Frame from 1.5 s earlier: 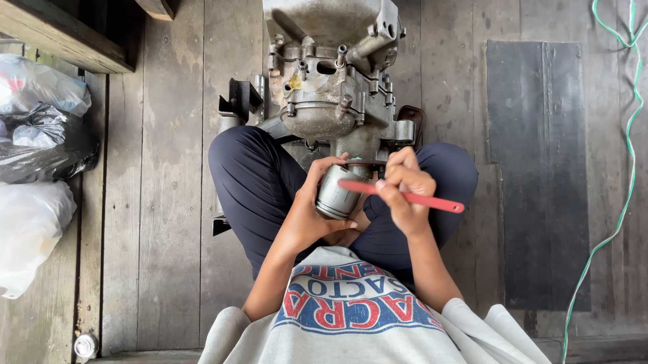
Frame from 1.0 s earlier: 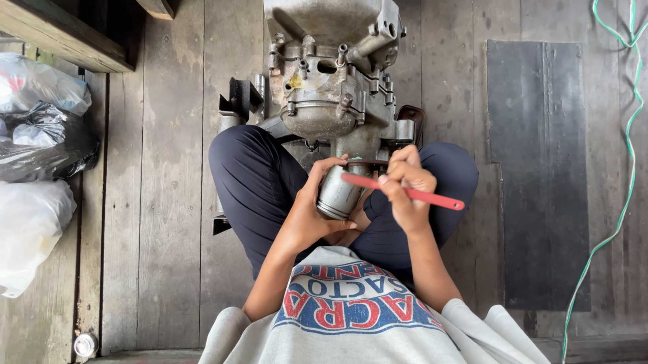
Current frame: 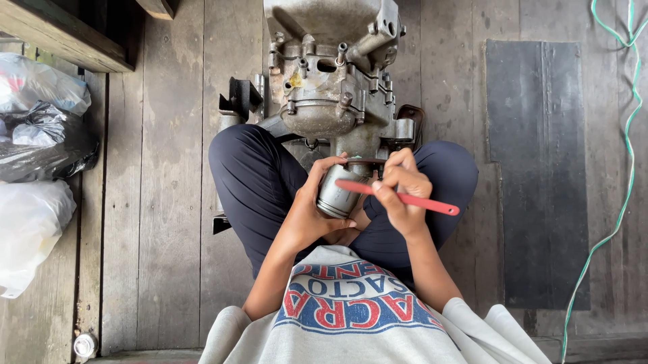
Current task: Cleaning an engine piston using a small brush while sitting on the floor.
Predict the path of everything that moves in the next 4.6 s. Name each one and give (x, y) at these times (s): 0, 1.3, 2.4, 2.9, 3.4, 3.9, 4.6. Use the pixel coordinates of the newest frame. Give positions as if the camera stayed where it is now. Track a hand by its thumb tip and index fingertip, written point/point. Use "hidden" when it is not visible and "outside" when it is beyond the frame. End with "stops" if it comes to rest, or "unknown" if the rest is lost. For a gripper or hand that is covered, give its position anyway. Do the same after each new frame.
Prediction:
red-handled wire brush: (397, 197) (376, 217) (388, 205) (395, 204) (387, 204) (387, 203) (396, 186)
right hand: (374, 182)/(384, 199) (348, 203)/(365, 221) (363, 191)/(374, 208) (370, 188)/(380, 205) (362, 189)/(372, 207) (362, 188)/(374, 207) (374, 170)/(386, 192)

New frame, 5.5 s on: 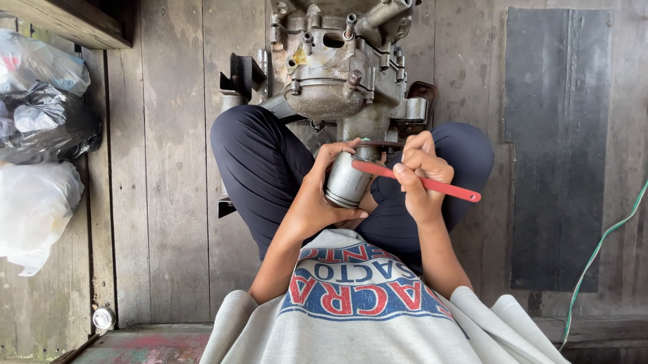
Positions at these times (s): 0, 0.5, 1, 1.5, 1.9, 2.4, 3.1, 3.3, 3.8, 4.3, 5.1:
red-handled wire brush: (416, 181) (415, 181) (409, 189) (398, 199) (407, 191) (404, 191) (384, 209) (407, 180) (402, 182) (397, 178) (388, 190)
left hand: (370, 215)/(353, 152) (370, 213)/(350, 152) (368, 215)/(351, 155) (368, 215)/(353, 156) (367, 216)/(351, 155) (369, 217)/(351, 155) (368, 213)/(346, 155) (370, 217)/(347, 156) (371, 210)/(349, 149) (368, 204)/(345, 143) (366, 203)/(347, 142)
right hand: (395, 163)/(404, 185) (395, 163)/(403, 187) (385, 172)/(396, 195) (375, 183)/(385, 204) (385, 175)/(394, 196) (383, 175)/(393, 198) (361, 199)/(376, 216) (386, 165)/(397, 190) (380, 166)/(392, 190) (376, 164)/(388, 188) (368, 177)/(379, 199)

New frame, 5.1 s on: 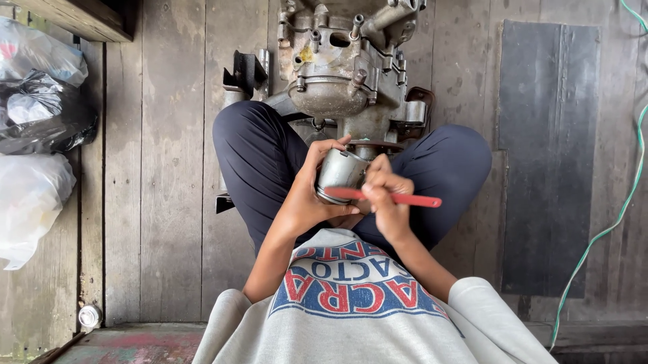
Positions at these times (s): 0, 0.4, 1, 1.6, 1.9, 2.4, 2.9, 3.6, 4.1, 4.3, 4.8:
red-handled wire brush: (383, 197) (401, 175) (386, 191) (381, 198) (409, 168) (405, 171) (403, 177) (391, 189) (402, 186) (445, 165) (406, 180)
left hand: (361, 209)/(344, 149) (364, 207)/(344, 146) (361, 202)/(342, 142) (362, 201)/(342, 142) (363, 204)/(345, 141) (361, 203)/(343, 143) (361, 203)/(344, 143) (360, 201)/(342, 141) (364, 204)/(339, 144) (373, 216)/(341, 148) (384, 218)/(321, 145)
right hand: (363, 184)/(374, 206) (383, 158)/(392, 185) (366, 178)/(375, 201) (359, 185)/(374, 204) (390, 152)/(398, 178) (386, 157)/(393, 182) (383, 163)/(392, 187) (367, 176)/(380, 196) (387, 169)/(383, 190) (477, 172)/(427, 147) (384, 174)/(368, 145)

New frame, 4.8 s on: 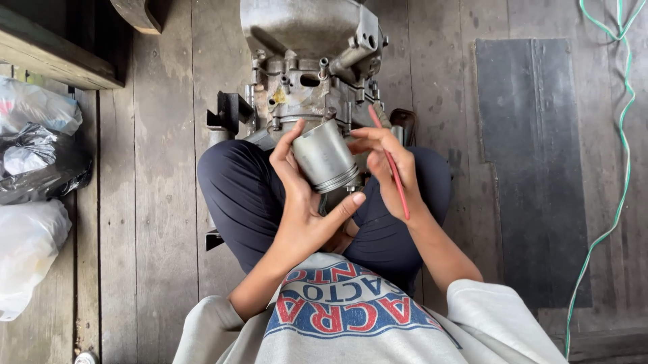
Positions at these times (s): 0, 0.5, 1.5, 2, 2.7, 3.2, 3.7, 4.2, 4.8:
silver engine piston: (326, 158) (374, 144) (372, 110) (361, 143) (348, 233) (359, 261) (359, 247) (352, 231) (351, 250)
red-handled wire brush: (390, 162) (413, 170) (407, 130) (399, 162) (434, 233) (430, 262) (428, 259) (419, 264) (432, 248)
left hand: (369, 195)/(305, 131) (257, 22)/outside outside (348, 198)/(312, 102) (363, 281)/(320, 175) (388, 318)/(340, 188) (395, 287)/(337, 189) (378, 281)/(338, 173) (372, 298)/(354, 189)
right hand: (368, 156)/(352, 133) (384, 175)/(363, 131) (373, 135)/(363, 118) (371, 175)/(353, 130) (435, 240)/(437, 224) (461, 283)/(468, 249) (447, 274)/(457, 262) (444, 273)/(448, 269) (467, 256)/(468, 247)

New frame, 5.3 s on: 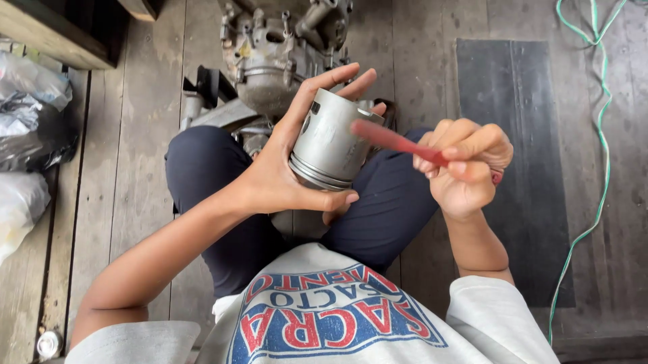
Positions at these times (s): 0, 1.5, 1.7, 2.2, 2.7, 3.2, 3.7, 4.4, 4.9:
silver engine piston: (335, 140) (273, 13) (289, 20) outside outside outside outside stops
red-handled wire brush: (425, 153) outside outside (324, 19) outside (317, 35) outside (334, 22) outside
left hand: (348, 202)/(353, 70) (259, 34)/outside (286, 70)/outside (302, 63)/outside (296, 43)/outside (310, 35)/outside (296, 37)/outside (302, 43)/outside (303, 36)/outside
right hand: (453, 164)/(456, 157) (347, 12)/outside (342, 21)/(331, 4) (310, 22)/(331, 21) outside (300, 40)/(319, 32) (337, 0)/outside (318, 29)/(332, 17) outside

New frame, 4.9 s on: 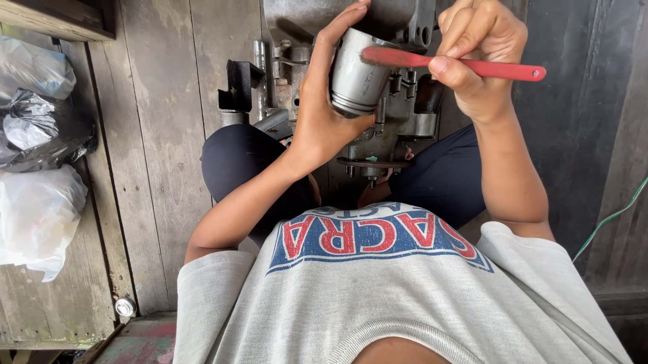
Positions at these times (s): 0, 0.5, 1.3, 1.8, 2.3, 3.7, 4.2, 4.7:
red-handled wire brush: (454, 65) (436, 80) (427, 92) (422, 91) (446, 70) (425, 94) (455, 66) (429, 83)
right hand: (431, 58)/(461, 52) (408, 84)/(435, 75) (401, 99)/(425, 90) (397, 101)/(422, 91) (419, 72)/(448, 64) (398, 104)/(424, 97) (428, 66)/(457, 62) (402, 92)/(428, 86)

